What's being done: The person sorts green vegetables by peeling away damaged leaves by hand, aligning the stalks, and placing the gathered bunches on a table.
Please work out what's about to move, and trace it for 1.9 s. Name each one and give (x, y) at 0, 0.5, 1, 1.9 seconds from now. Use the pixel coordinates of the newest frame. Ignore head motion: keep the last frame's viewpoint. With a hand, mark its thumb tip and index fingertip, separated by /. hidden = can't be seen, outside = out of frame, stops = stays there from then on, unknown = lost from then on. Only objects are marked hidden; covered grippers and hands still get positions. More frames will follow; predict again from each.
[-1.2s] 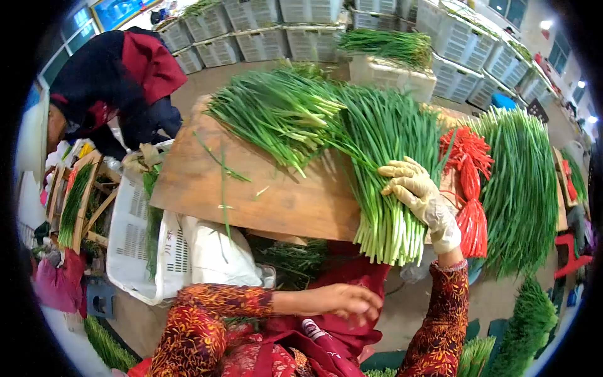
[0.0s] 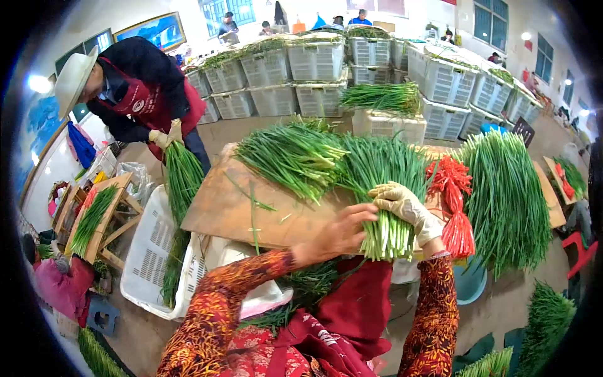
bunch of aligned green chives: (386, 193) (396, 195) (383, 192) (369, 191)
left hand: (366, 236)/(374, 217) (389, 226)/(401, 216) (389, 227)/(406, 211) (397, 228)/(407, 209)
right hand: (378, 204)/(374, 202) (454, 208)/(447, 198) (414, 207)/(404, 205) (393, 200)/(389, 198)

